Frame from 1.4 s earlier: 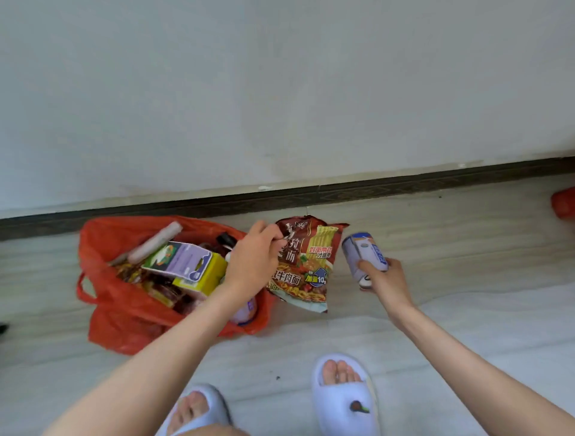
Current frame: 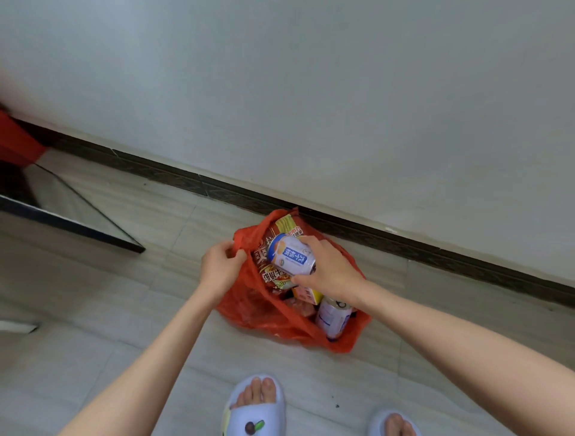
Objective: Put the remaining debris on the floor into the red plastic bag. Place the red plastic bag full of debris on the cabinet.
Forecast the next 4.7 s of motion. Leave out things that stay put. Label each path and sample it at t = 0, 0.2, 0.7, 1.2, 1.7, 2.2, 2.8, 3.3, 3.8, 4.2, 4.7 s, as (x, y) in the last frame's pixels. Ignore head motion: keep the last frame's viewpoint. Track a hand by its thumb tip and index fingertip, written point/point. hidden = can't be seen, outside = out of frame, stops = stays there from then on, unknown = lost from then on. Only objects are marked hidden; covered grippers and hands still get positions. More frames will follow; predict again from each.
red plastic bag: (289, 288) (285, 288) (286, 288) (292, 285) (308, 300) (326, 280) hidden hidden hidden hidden hidden
instant noodle packet: (274, 252) (274, 252) (274, 252) (274, 252) (274, 252) (301, 267) hidden hidden hidden hidden hidden
lavender and blue drink can: (291, 255) (267, 272) (279, 327) (279, 327) (279, 327) (276, 309) hidden hidden hidden hidden hidden
left hand: (244, 250)/(249, 253) (229, 258)/(238, 259) (232, 262)/(239, 261) (234, 262)/(241, 260) (240, 277)/(246, 282) (262, 264)/(265, 283) unknown
right hand: (289, 279)/(297, 238) (264, 287)/(274, 247) (327, 266)/(326, 269) (358, 275)/(353, 286) (397, 283)/(404, 301) (408, 306)/(415, 312) unknown

